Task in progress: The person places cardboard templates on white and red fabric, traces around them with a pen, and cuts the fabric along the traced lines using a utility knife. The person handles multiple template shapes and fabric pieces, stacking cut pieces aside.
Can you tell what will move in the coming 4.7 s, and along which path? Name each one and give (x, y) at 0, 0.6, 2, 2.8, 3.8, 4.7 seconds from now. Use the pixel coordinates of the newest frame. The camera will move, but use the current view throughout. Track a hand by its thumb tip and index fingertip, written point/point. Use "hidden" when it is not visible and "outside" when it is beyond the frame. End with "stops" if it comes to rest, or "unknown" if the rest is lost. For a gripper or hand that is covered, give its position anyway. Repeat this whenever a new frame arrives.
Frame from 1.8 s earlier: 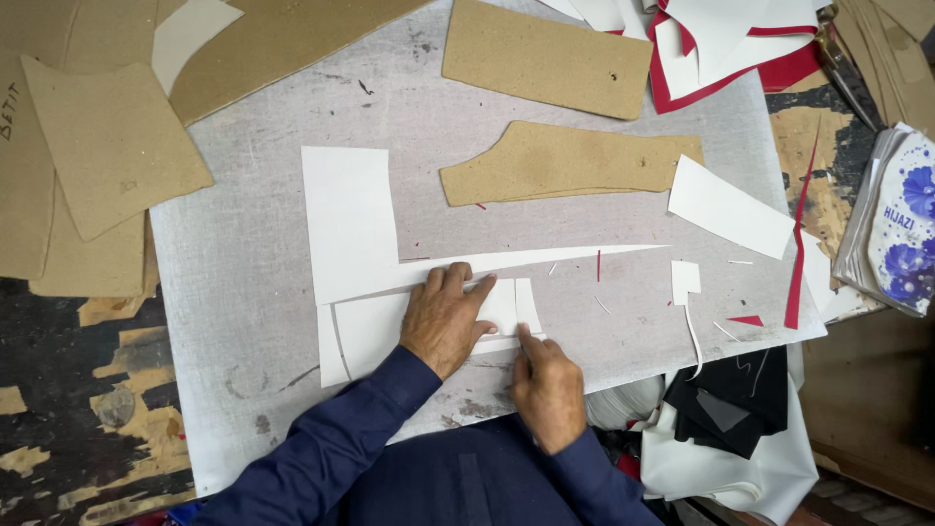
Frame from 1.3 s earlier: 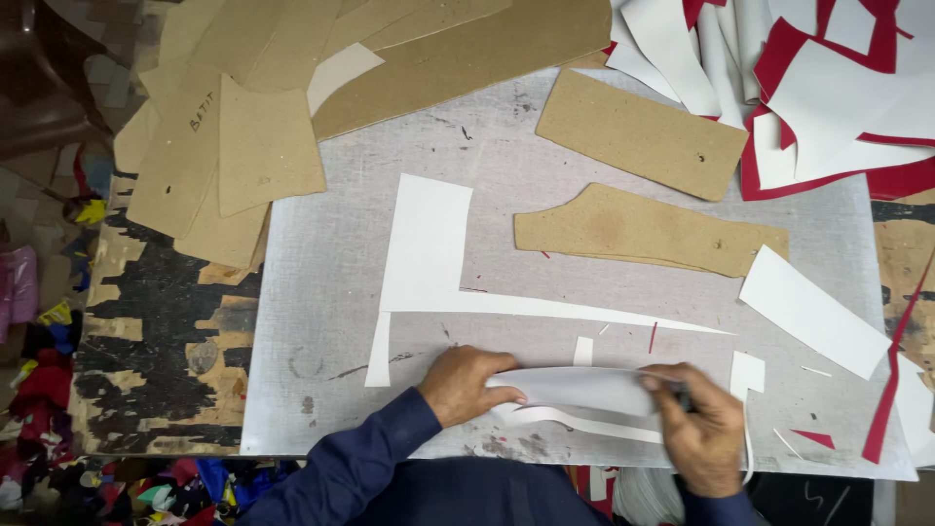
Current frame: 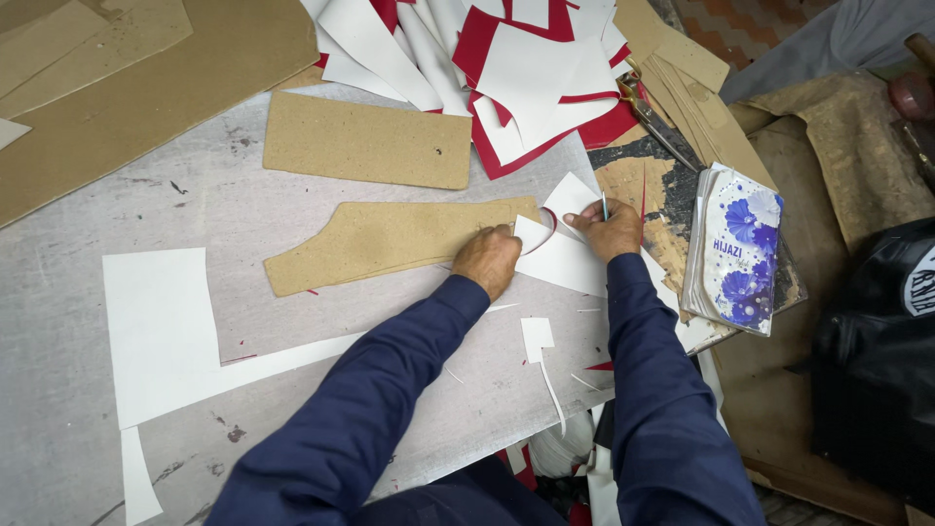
blue utility knife: (603, 209) (600, 212) (299, 384) (467, 331) (625, 215) (646, 196)
curved white fabric panel: (562, 257) (560, 255) (568, 260) (568, 260) (568, 260) (639, 166)
white fabric panel: (577, 202) (577, 202) (577, 202) (577, 202) (609, 226) hidden
L-shaped white fabric remnant with long red-backed tail: (164, 333) (164, 333) (282, 414) (330, 391) (380, 319) (395, 300)
thin white and red fabric strip: (545, 234) (525, 516) hidden hidden hidden hidden
left hand: (507, 252)/(510, 251) (495, 492)/(511, 485) (285, 443)/(211, 371) (290, 460)/(249, 356) (408, 322)/(375, 274) (386, 314)/(386, 305)
right hand: (560, 218)/(581, 219) (566, 217)/(584, 218) (346, 378)/(304, 377) (478, 336)/(462, 326) (610, 236)/(623, 211) (620, 199)/(634, 182)

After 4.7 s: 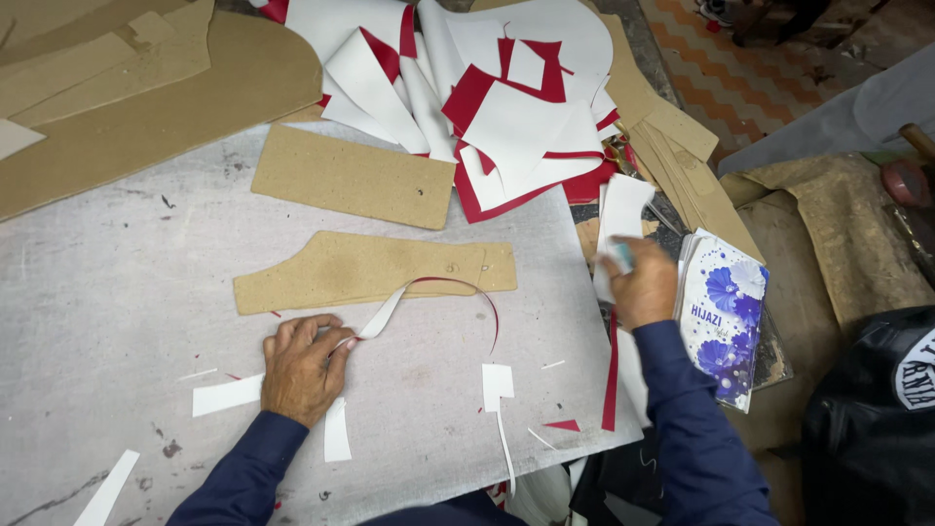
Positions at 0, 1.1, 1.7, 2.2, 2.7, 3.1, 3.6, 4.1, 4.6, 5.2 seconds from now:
blue utility knife: (622, 257) (673, 340) (492, 295) (453, 254) (477, 210) stops
L-shaped white fabric remnant with long red-backed tail: (358, 335) (631, 346) hidden hidden hidden hidden hidden hidden hidden hidden
narrow white wedge-shaped scrap: (108, 491) outside (123, 458) hidden hidden hidden hidden hidden hidden hidden
cardboard template with curved notch: (373, 267) (373, 267) (373, 267) (392, 267) (382, 195) (377, 182) stops
left hand: (350, 347)/(352, 338) (213, 458)/(185, 422) (144, 462)/(129, 441) outside (270, 492)/(210, 432) (260, 460)/(209, 385) outside/(415, 475) outside/(230, 440) outside outside
right hand: (597, 257)/(613, 241) (642, 340)/(645, 332) (467, 323)/(472, 270) (439, 290)/(453, 243) (373, 258)/(402, 173) (383, 499)/(390, 413) outside/(419, 475) (406, 523)/(436, 471) outside outside

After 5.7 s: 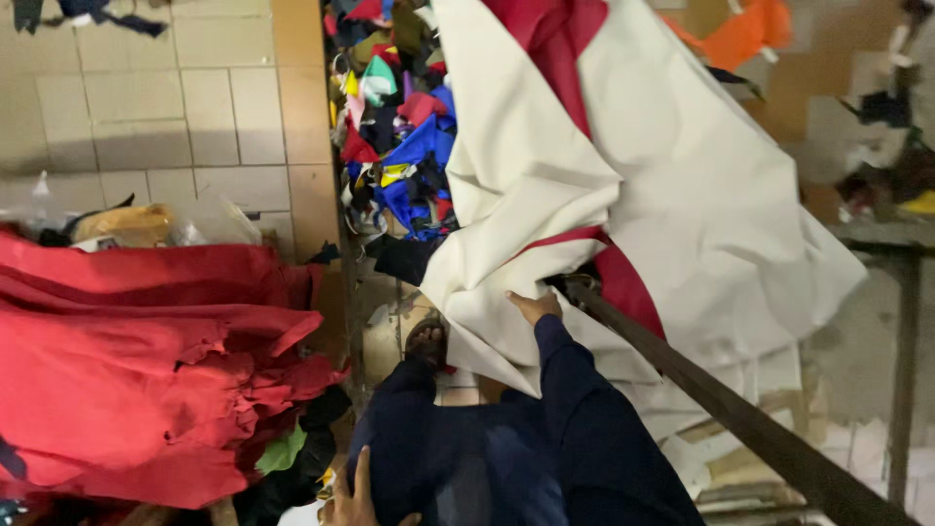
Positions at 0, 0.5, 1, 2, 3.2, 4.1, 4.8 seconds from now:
large white fabric sheet with red reverse: (599, 205) (602, 208) outside hidden outside outside hidden
left hand: (421, 509)/(367, 424) (367, 444)/(374, 409) outside/(501, 452) unknown
right hand: (487, 279)/(556, 275) (476, 299)/(503, 302) outside outside outside outside unknown

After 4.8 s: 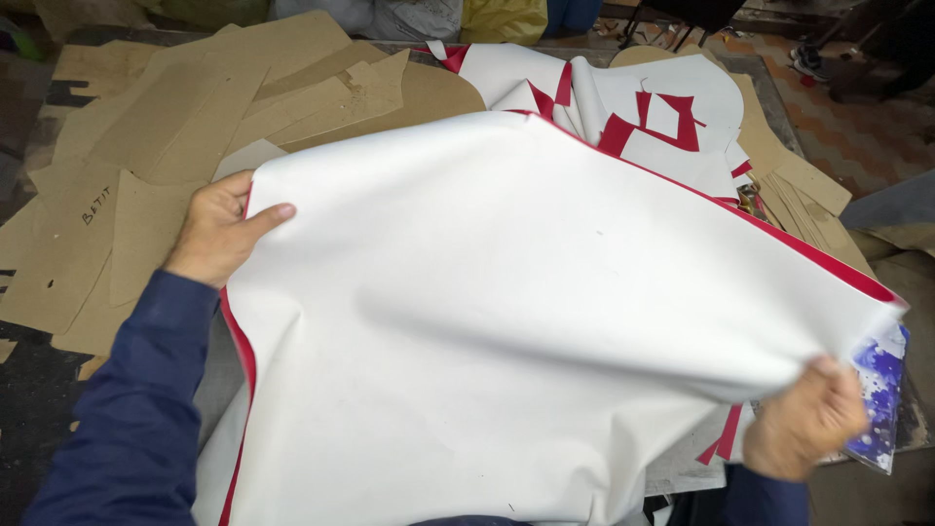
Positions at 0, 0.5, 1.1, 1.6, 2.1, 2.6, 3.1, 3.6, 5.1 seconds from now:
cardboard template with curved notch: (522, 215) (522, 215) (522, 215) (522, 215) (522, 215) (522, 215) (522, 215) (519, 212) (552, 328)
large white fabric sheet with red reverse: (511, 314) outside (520, 381) (467, 392) (488, 392) (472, 397) (456, 402) (463, 394) (466, 407)
left hand: (297, 210)/(297, 183) outside (195, 426)/(192, 392) (252, 393)/(231, 381) (262, 353)/(251, 350) (260, 326)/(258, 323) (262, 327)/(246, 304) (250, 350)/(253, 338) (458, 314)/(462, 305)

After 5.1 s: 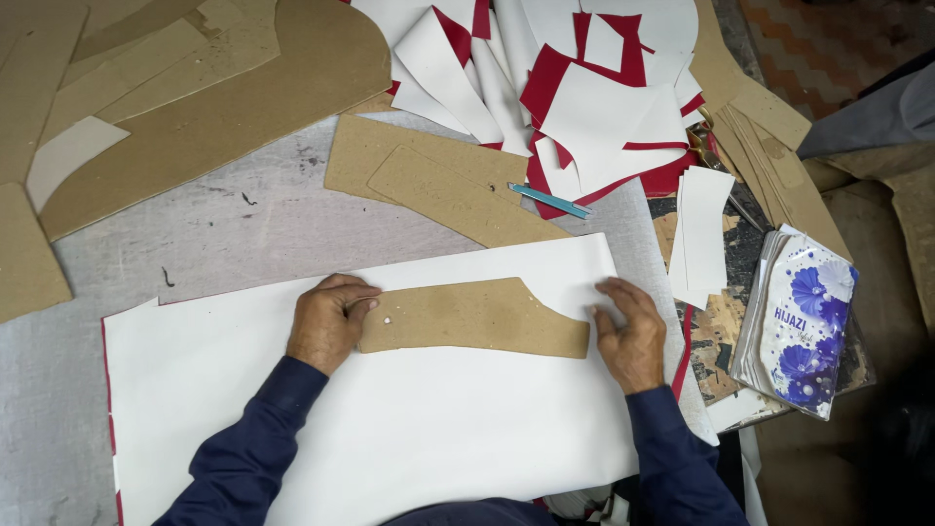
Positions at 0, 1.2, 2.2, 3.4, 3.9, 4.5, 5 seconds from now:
cardboard template with curved notch: (475, 317) (519, 285) (510, 291) (504, 295) stops
long narrow cardboard template: (460, 197) (460, 197) (460, 197) (460, 197) (460, 197) (460, 197) (481, 127)
large white fabric sheet with red reverse: (380, 402) (380, 402) (400, 397) (389, 409) stops
left hand: (375, 304)/(380, 293) (446, 323)/(427, 276) (332, 292)/(322, 271) (400, 334)/(391, 290) (404, 339)/(392, 291) (407, 336)/(394, 288) (280, 388)/(199, 357)
right hand: (590, 312)/(596, 287) (616, 317)/(613, 300) (595, 324)/(615, 276) (591, 326)/(601, 301) (586, 336)/(620, 298) (597, 289)/(613, 281) (504, 146)/(516, 107)

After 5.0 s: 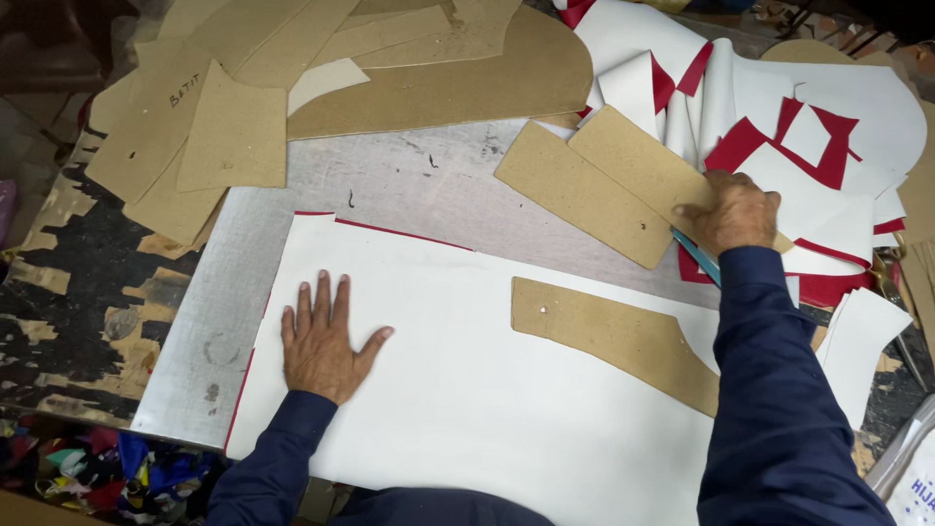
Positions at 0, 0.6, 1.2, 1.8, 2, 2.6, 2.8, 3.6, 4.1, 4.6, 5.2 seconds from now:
blue utility knife: (697, 256) (697, 256) (697, 256) (697, 256) (697, 256) (697, 256) (697, 256) (697, 256) (685, 240) (553, 268) (549, 292)
long narrow cardboard template: (665, 175) (428, 315) (404, 282) (380, 297) (397, 286) stops
left hand: (393, 330)/(345, 277) (329, 319)/(331, 285) (312, 283)/(287, 252) (269, 270)/(267, 261) (286, 268)/(300, 259) (311, 305)/(304, 268) (310, 304)/(305, 271) (554, 348)/(575, 336) (533, 339)/(555, 325) (514, 342)/(541, 323) (508, 349)/(537, 329)
right hand: (676, 200)/(704, 169) (512, 341)/(515, 324) (507, 316)/(522, 285) (506, 330)/(499, 319) (506, 327)/(502, 307) (505, 339)/(510, 321) (506, 338)/(512, 323) (699, 405)/(714, 394) (685, 247)/(696, 234) (568, 283)/(552, 263) (576, 310)/(561, 292)

